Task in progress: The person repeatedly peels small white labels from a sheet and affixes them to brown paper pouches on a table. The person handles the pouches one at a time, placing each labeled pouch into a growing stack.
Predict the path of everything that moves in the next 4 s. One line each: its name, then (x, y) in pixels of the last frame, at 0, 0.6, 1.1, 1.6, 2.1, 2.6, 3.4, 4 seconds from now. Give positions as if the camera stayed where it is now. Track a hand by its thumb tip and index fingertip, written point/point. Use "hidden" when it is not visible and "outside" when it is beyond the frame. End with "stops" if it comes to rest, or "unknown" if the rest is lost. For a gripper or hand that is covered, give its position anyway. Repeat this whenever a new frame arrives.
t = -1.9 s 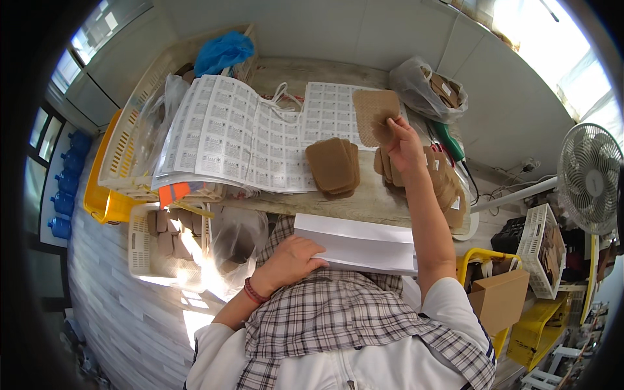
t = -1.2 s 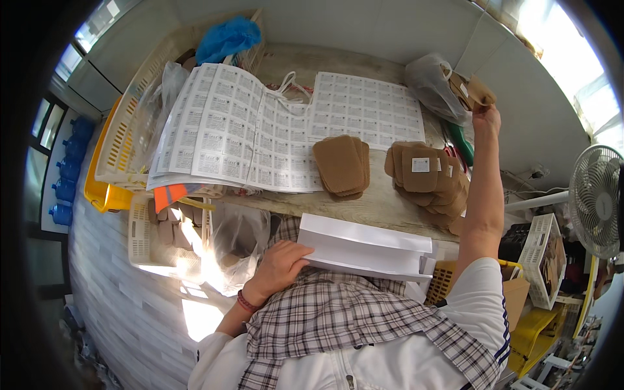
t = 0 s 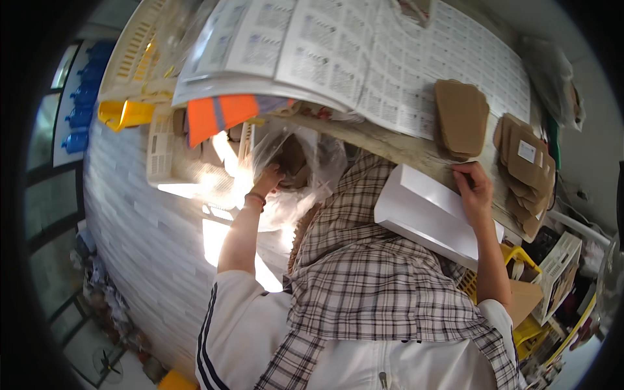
blank white backing sheet: (429, 214) (419, 212) (462, 253) (459, 223) (452, 235) (445, 237) stops
printed label sheet: (483, 63) (483, 63) (483, 63) (483, 63) (474, 57) (475, 19) (494, 149) (437, 218)
left hand: (282, 174)/(278, 168) (334, 181)/(341, 177) (297, 113)/(288, 103) (443, 6)/(411, 0) (435, 32)/(409, 7) outside (285, 89)/(285, 53) (392, 232)/(430, 220)
right hand: (459, 174)/(458, 169) (468, 223)/(470, 205) (482, 264)/(486, 259) (470, 234)/(475, 226) (457, 232)/(459, 226) (457, 232)/(459, 224) (580, 177)/(595, 151) (529, 249)/(537, 244)

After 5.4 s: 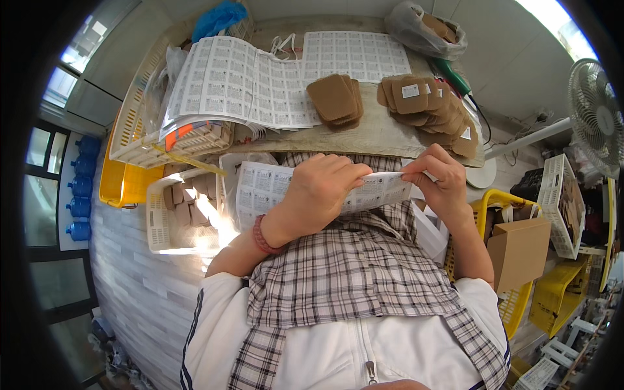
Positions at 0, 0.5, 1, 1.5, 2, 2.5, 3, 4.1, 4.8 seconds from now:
printed label sheet: (331, 193) (328, 192) (331, 198) (329, 194) (332, 196) (316, 197) (311, 201) (318, 197) (303, 194)
left hand: (359, 182)/(368, 172) (347, 182)/(356, 163) (348, 189)/(347, 186) (336, 185)/(338, 179) (319, 186)/(320, 179) (292, 189)/(295, 175) (284, 198)/(284, 196) (294, 188)/(294, 183) (241, 181)/(241, 181)
right hand: (404, 176)/(407, 168) (404, 173)/(410, 171) (412, 179)/(414, 176) (388, 182)/(389, 177) (363, 184)/(362, 181) (342, 184)/(341, 182) (336, 183)/(336, 185) (321, 178)/(325, 176) (354, 164)/(356, 161)

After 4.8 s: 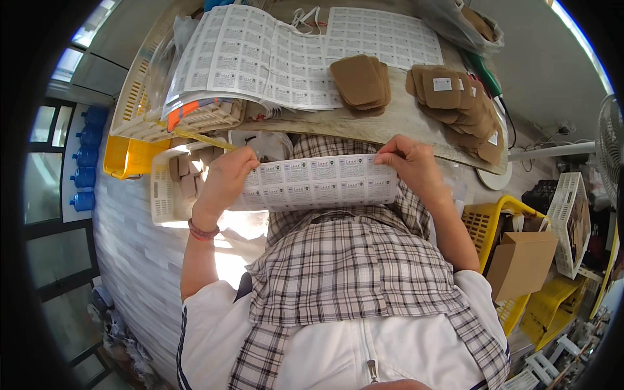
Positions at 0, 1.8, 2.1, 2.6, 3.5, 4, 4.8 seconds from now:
printed label sheet: (317, 182) (301, 154) stops
small white label: hidden (373, 80) (364, 82) (362, 83) (362, 86) (362, 85) (368, 86)
left hand: (251, 165)/(251, 165) (348, 116)/(348, 116) (352, 116)/(352, 116) (352, 115)/(353, 116) (354, 115)/(354, 114) (353, 118)/(356, 115) (353, 126)/(352, 127)
right hand: (376, 158)/(379, 155) (381, 69)/(381, 71) (371, 71)/(371, 73) (368, 70)/(369, 70) (367, 72)/(369, 72) (372, 73)/(370, 54) (377, 75)/(378, 72)

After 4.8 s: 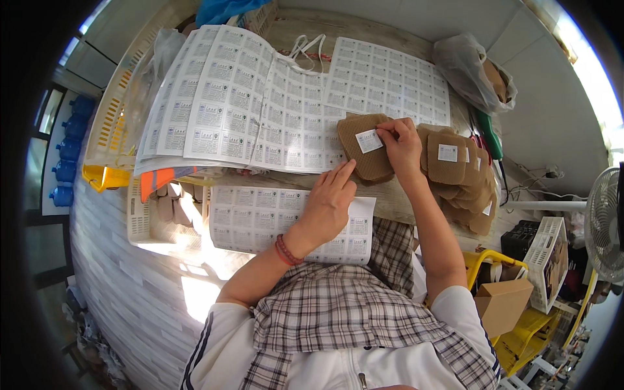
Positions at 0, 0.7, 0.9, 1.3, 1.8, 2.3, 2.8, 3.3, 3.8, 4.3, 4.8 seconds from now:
printed label sheet: (288, 222) (288, 222) (288, 222) (288, 222) (291, 230) (302, 238) (309, 233) (310, 220) stops
brown paper pouch: (368, 146) (437, 134) (450, 148) (437, 144) stops
brown paper pouch: hidden (367, 145) (367, 145) (367, 154) (374, 170) stops
stack of brown pouches: (369, 152) (369, 152) (369, 152) (364, 154) (371, 172) stops
small white label: (369, 141) (442, 129) (453, 143) (441, 139) stops
small white label: hidden hidden hidden hidden hidden (362, 217) (387, 228) (377, 161) stops
left hand: (349, 195)/(347, 196) (349, 186)/(346, 187) (348, 179)/(344, 179) (350, 181)/(347, 180) (353, 207)/(350, 204) (344, 215)/(346, 212) (343, 205)/(343, 201) (357, 199)/(359, 198) stops
right hand: (380, 131)/(381, 128) (457, 127)/(459, 126) (460, 131)/(474, 115) (389, 148)/(394, 138) (376, 210)/(380, 195) (381, 219)/(380, 213) (381, 233)/(384, 234) (389, 153)/(390, 153) (388, 154)/(389, 153) (388, 156)/(390, 155) (394, 155)/(398, 139)

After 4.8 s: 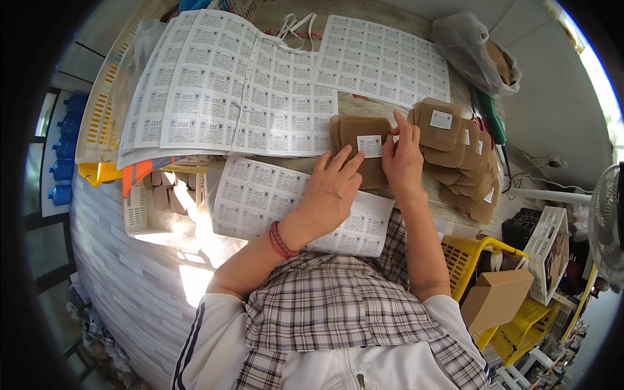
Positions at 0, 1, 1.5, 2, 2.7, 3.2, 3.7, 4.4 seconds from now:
printed label sheet: (298, 206) (298, 206) (323, 220) (323, 225) (326, 212) stops
brown paper pouch: (366, 152) (447, 139) (455, 145) stops
small white label: (370, 146) (452, 131) (458, 140) stops
small white label: hidden hidden (360, 195) (356, 202) (376, 142) (370, 143) stops
left hand: (346, 186)/(350, 185) (349, 184)/(348, 184) (340, 192)/(341, 187) (339, 194)/(338, 191) (348, 183)/(349, 182) stops
right hand: (389, 136)/(393, 119) (467, 133)/(474, 129) (378, 195)/(380, 189) (373, 198)/(375, 198) (391, 134)/(390, 136) (382, 135)/(383, 134) (382, 136)/(384, 134) (389, 134)/(389, 130)

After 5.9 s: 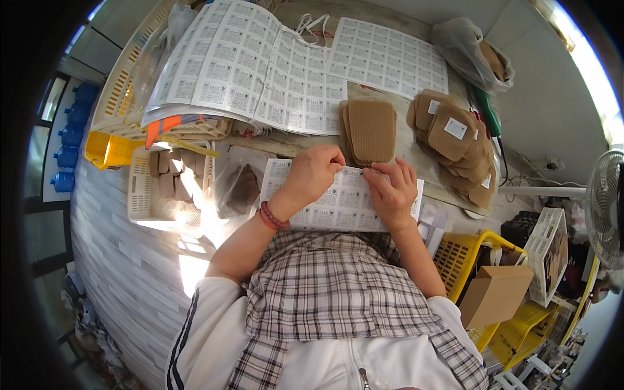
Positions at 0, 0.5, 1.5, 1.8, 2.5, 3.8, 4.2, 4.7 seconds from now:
small white label: (354, 174) (358, 175) (356, 175) (361, 178) (376, 125) (373, 127) (371, 125) (381, 122)
left hand: (340, 165)/(337, 163) (341, 167)/(341, 166) (342, 167)/(342, 167) (345, 170)/(344, 166) (355, 158)/(353, 160) (354, 161)/(356, 161) (354, 158)/(351, 161) (354, 159)/(351, 162)
right hand: (371, 178)/(369, 171) (372, 176)/(376, 172) (372, 180)/(371, 175) (370, 183)/(374, 184) (388, 117)/(388, 116) (388, 119)/(394, 102) (386, 115)/(387, 109) (392, 113)/(396, 111)

